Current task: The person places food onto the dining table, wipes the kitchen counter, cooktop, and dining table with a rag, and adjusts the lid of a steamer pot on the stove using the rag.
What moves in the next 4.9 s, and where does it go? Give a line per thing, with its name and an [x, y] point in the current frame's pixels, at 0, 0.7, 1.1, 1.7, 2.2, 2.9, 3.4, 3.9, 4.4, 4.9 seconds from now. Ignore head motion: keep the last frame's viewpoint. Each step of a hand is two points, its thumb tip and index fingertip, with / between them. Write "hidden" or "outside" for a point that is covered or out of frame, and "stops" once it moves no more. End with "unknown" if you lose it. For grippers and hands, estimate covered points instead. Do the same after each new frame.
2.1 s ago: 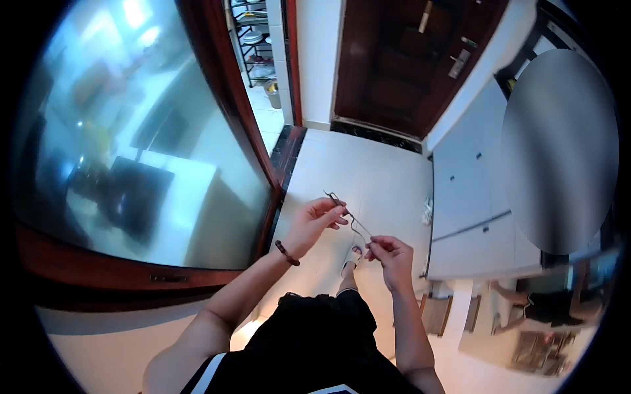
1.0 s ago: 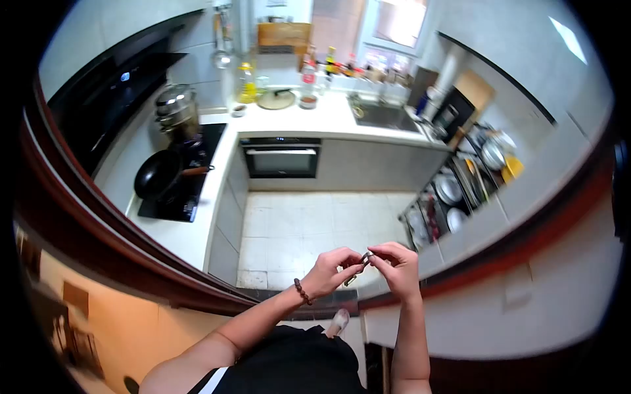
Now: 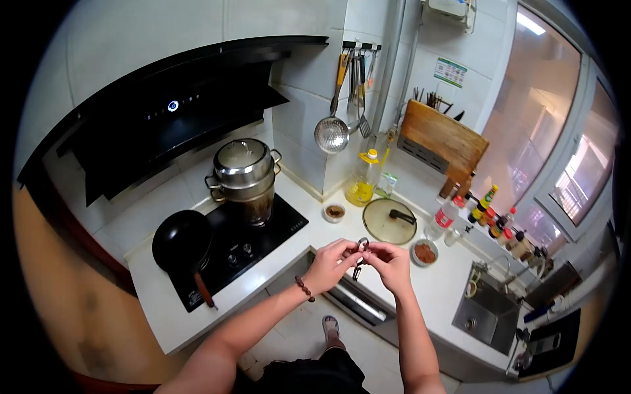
metal dish-lifting tongs: [360, 258] [396, 62] [390, 62] [394, 65] hidden hidden hidden hidden hidden hidden
left hand: [359, 256]/[359, 250] [392, 55]/[387, 51] [384, 54]/[382, 46] [387, 96]/[379, 85] [315, 339]/[308, 340] outside unknown
right hand: [366, 254]/[365, 247] [393, 54]/[392, 54] [384, 53]/[384, 54] [391, 75]/[387, 75] [455, 246]/[437, 275] unknown

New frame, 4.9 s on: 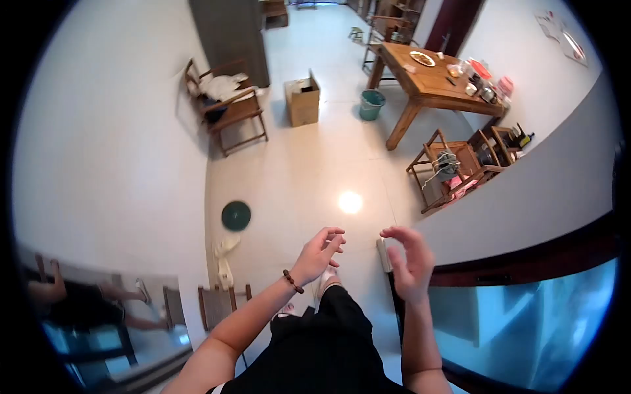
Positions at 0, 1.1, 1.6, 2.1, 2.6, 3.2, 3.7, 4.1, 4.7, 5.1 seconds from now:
gray-brown cleaning rag: [409, 68] [409, 68] [405, 65] [433, 83] [450, 76] [424, 65] [407, 62] [427, 61] [402, 58] [420, 61]
left hand: [341, 240]/[345, 236] [386, 43]/[384, 43] [404, 47]/[400, 47] [406, 46]/[402, 47] [405, 46]/[400, 47] [401, 46]/[397, 48] [379, 55]/[381, 60] [375, 47]/[377, 54] stops
right hand: [388, 249]/[395, 227] [402, 50]/[408, 48] [413, 51]/[415, 48] [435, 63]/[438, 61] [445, 58]/[447, 56] [423, 45]/[423, 47] [400, 43]/[403, 41] [423, 42]/[423, 45] [401, 39]/[400, 40] [414, 43]/[414, 44]

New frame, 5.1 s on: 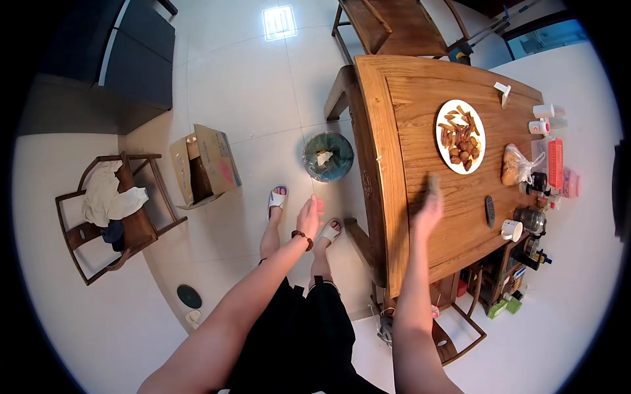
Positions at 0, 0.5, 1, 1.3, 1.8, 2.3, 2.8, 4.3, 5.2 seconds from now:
gray-brown cleaning rag: [432, 187] [395, 161] [387, 151] [430, 116] [363, 141] [482, 272] [493, 239] [473, 180] [438, 138]
left hand: [312, 195]/[322, 203] [299, 197]/[312, 203] [304, 194]/[318, 201] [292, 193]/[307, 202] [304, 186]/[316, 196] [389, 207]/[384, 195] [444, 206]/[448, 191] [438, 208]/[443, 190] [431, 205]/[427, 182]
right hand: [432, 194]/[436, 182] [409, 167]/[404, 160] [402, 155]/[396, 149] [429, 126]/[430, 116] [380, 149]/[377, 144] [472, 273]/[476, 268] [491, 242]/[490, 237] [441, 180]/[446, 164] [407, 158]/[410, 134]

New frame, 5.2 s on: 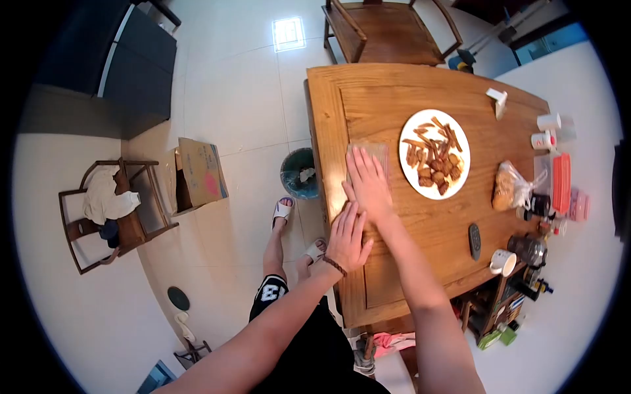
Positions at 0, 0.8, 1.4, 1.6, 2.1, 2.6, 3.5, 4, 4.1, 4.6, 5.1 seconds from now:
gray-brown cleaning rag: [369, 160] [380, 282] [376, 174] [406, 217] [448, 274] [364, 224] [290, 207] [283, 140] [280, 155] [215, 190] [213, 209]
left hand: [370, 238]/[364, 212] [373, 235]/[374, 219] [370, 226]/[367, 204] [380, 228]/[379, 207] [384, 230]/[384, 211] [324, 215]/[327, 196] [232, 177]/[239, 178] [193, 152]/[205, 163] [183, 152]/[196, 163] [207, 184]/[222, 182] [205, 179]/[228, 178]
right hand: [346, 182]/[351, 154] [354, 298]/[366, 276] [349, 190]/[358, 165] [378, 230]/[395, 206] [429, 265]/[452, 261] [326, 209]/[362, 204] [294, 213]/[300, 200] [292, 144]/[293, 143] [287, 161]/[292, 153] [227, 186]/[224, 174] [198, 240]/[203, 213]

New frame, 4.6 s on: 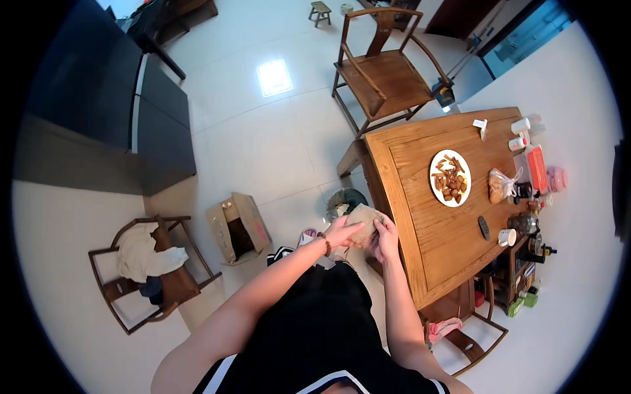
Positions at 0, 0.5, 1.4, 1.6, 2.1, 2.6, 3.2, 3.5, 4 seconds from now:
gray-brown cleaning rag: [363, 224] [392, 224] [418, 307] [401, 353] outside outside outside outside outside
left hand: [360, 221]/[359, 219] [388, 214]/[393, 212] [425, 304]/[424, 298] [416, 356]/[416, 349] outside outside outside outside outside
right hand: [376, 219]/[370, 213] [401, 242]/[400, 229] [428, 323]/[432, 319] [408, 366]/[409, 367] outside outside outside outside outside

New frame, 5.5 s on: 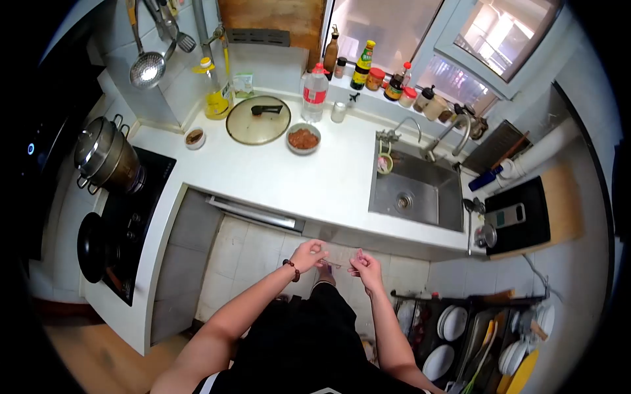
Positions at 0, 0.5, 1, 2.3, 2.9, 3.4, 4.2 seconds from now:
gray-brown cleaning rag: [338, 263] [358, 161] [364, 166] stops
left hand: [327, 253]/[326, 245] [355, 150]/[351, 146] [341, 157]/[335, 155] [280, 359]/[283, 359] [286, 383]/[293, 381] outside outside
right hand: [352, 260]/[353, 259] [377, 156]/[377, 156] [376, 161]/[374, 161] [295, 284]/[296, 281] [224, 331]/[225, 338] outside outside

